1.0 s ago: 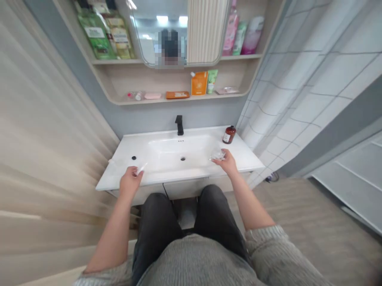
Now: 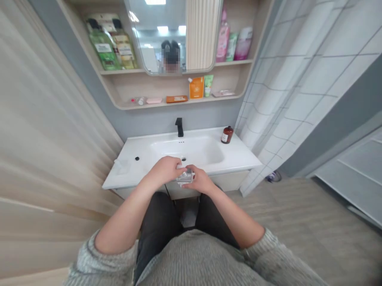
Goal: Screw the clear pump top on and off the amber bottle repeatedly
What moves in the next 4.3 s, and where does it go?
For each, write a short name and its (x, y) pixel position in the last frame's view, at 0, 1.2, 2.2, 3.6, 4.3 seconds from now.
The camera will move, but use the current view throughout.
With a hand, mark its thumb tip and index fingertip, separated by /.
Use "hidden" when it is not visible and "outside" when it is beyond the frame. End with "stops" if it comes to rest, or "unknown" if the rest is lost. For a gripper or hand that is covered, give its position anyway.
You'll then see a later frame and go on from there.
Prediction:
clear square bottle: (186, 176) (188, 179) (187, 182) (240, 151) (239, 150)
clear pump top: (180, 168) hidden hidden (244, 146) (243, 145)
left hand: (184, 169)/(180, 171) (185, 183)/(192, 175) (185, 180)/(188, 179) (163, 167)/(160, 166) (163, 167)/(159, 166)
right hand: (182, 187)/(185, 170) (183, 191)/(183, 172) (184, 193)/(184, 175) (235, 151)/(246, 147) (200, 162)/(200, 160)

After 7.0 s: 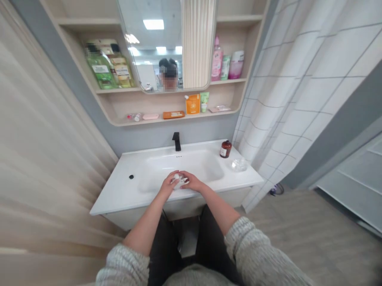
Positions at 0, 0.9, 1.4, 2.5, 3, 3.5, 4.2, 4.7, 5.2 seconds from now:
clear pump top: (177, 177) (174, 177) (175, 177) (175, 176) (176, 175) (174, 172) (172, 170) (173, 173) (140, 183)
left hand: (179, 179)/(179, 175) (180, 181)/(174, 174) (178, 181)/(173, 171) (178, 181)/(173, 169) (180, 181)/(176, 169) (176, 175)/(176, 168) (173, 173)/(174, 168) (173, 175)/(176, 168) unknown

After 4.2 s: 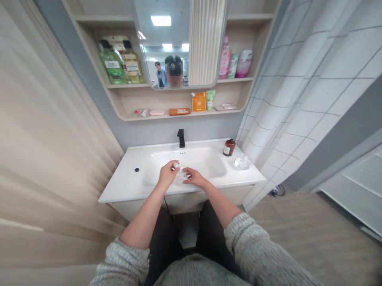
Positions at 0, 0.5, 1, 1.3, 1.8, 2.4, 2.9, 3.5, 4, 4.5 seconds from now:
clear square bottle: (183, 176) (183, 175) (183, 174) (183, 174) (183, 173) (210, 166) (210, 168) (209, 170) stops
clear pump top: (176, 165) (177, 168) (146, 176) (128, 181) (128, 179) (130, 177) (133, 181) stops
amber bottle with white label: (229, 147) (229, 147) (229, 147) (229, 147) (229, 147) (229, 147) (229, 147) (224, 146) (175, 161) (161, 178)
right hand: (183, 183)/(182, 172) (183, 183)/(182, 172) (184, 181)/(183, 171) (184, 181)/(184, 170) (184, 180)/(185, 169) (207, 170)/(211, 163) (207, 172)/(212, 164) stops

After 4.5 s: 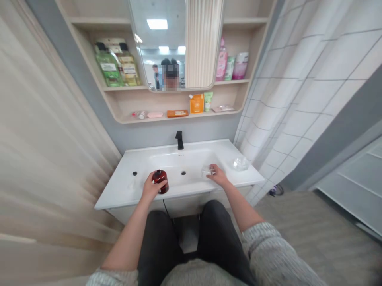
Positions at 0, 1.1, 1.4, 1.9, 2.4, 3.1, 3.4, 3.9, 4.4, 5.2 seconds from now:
clear square bottle: (207, 172) (189, 172) (188, 172) (188, 173) stops
amber bottle with white label: (160, 181) (169, 169) (172, 171) (174, 172) (173, 172) stops
left hand: (166, 181)/(159, 172) (174, 174)/(168, 165) (175, 176)/(171, 166) (175, 178)/(174, 166) (172, 177)/(176, 166) (170, 176)/(176, 166) stops
right hand: (207, 176)/(210, 168) (188, 178)/(189, 168) (189, 178)/(189, 168) (188, 179)/(187, 167) (187, 181)/(186, 168) stops

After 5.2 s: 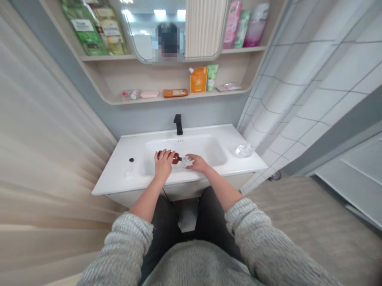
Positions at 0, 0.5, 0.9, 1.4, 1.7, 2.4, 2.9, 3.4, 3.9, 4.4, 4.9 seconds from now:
amber bottle with white label: (169, 157) (169, 157) (169, 156) (169, 157) (169, 156) (170, 155) (170, 154) (170, 153) (170, 152) (171, 151) (172, 149)

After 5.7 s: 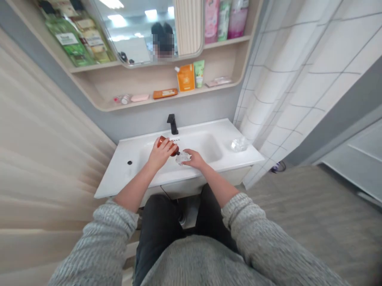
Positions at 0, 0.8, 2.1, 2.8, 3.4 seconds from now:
clear pump top: (127, 175) (127, 175) (127, 175) (129, 171) (173, 154)
amber bottle with white label: (169, 146) (171, 144) (112, 166) stops
left hand: (169, 151)/(177, 147) (171, 149)/(180, 145) (113, 171)/(101, 172) (132, 170)/(129, 169) (172, 155)/(173, 151)

